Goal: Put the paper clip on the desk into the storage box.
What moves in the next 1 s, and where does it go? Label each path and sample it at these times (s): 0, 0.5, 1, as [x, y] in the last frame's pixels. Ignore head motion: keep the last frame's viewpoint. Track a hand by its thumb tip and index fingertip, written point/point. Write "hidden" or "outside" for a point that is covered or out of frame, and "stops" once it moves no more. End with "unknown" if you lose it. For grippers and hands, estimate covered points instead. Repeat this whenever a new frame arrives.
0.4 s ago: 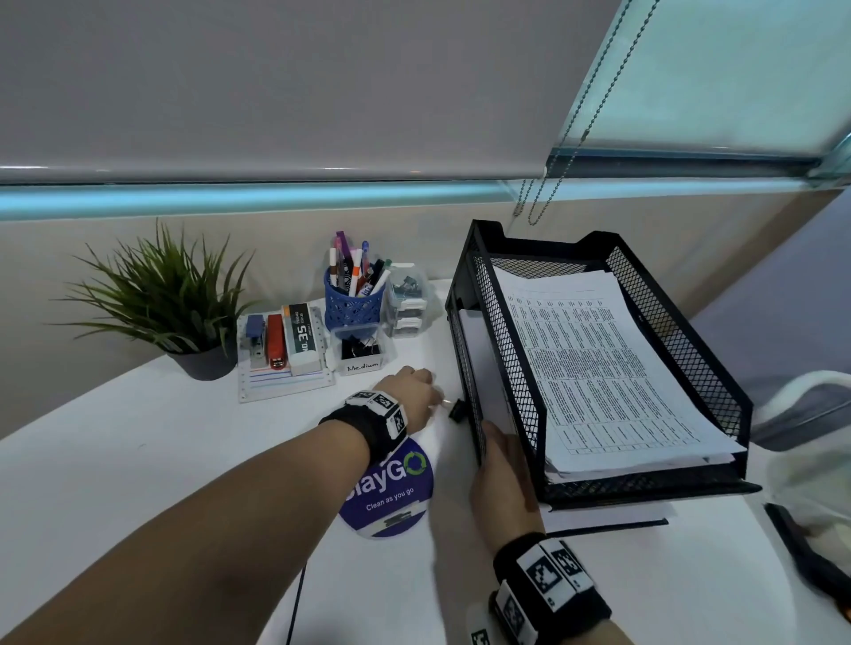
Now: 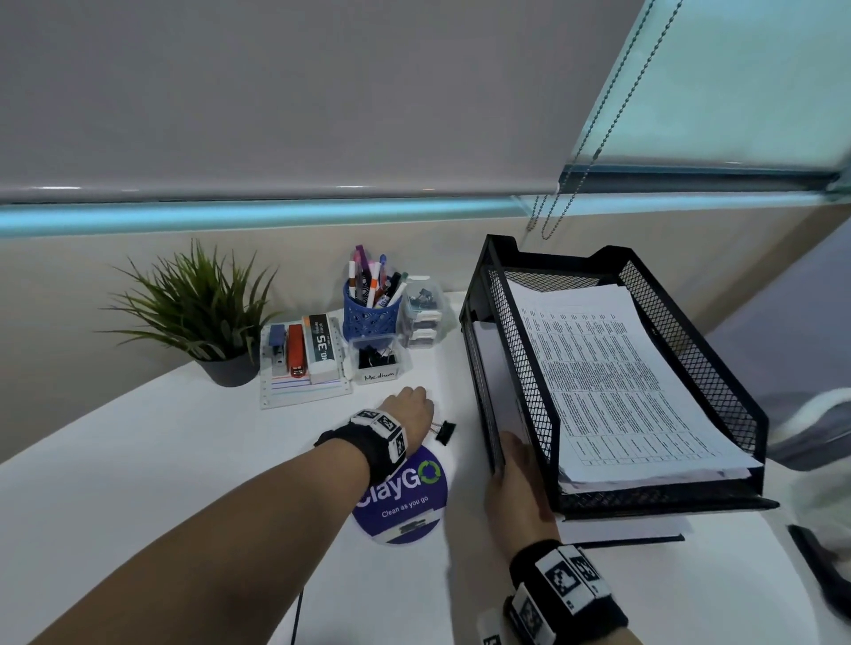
black binder clip: [444, 432] [430, 434] [377, 347]
left hand: [410, 430]/[422, 406] [398, 443]/[411, 413] [356, 342]/[367, 341]
right hand: [494, 471]/[498, 433] [498, 468]/[502, 433] [508, 494]/[514, 476]

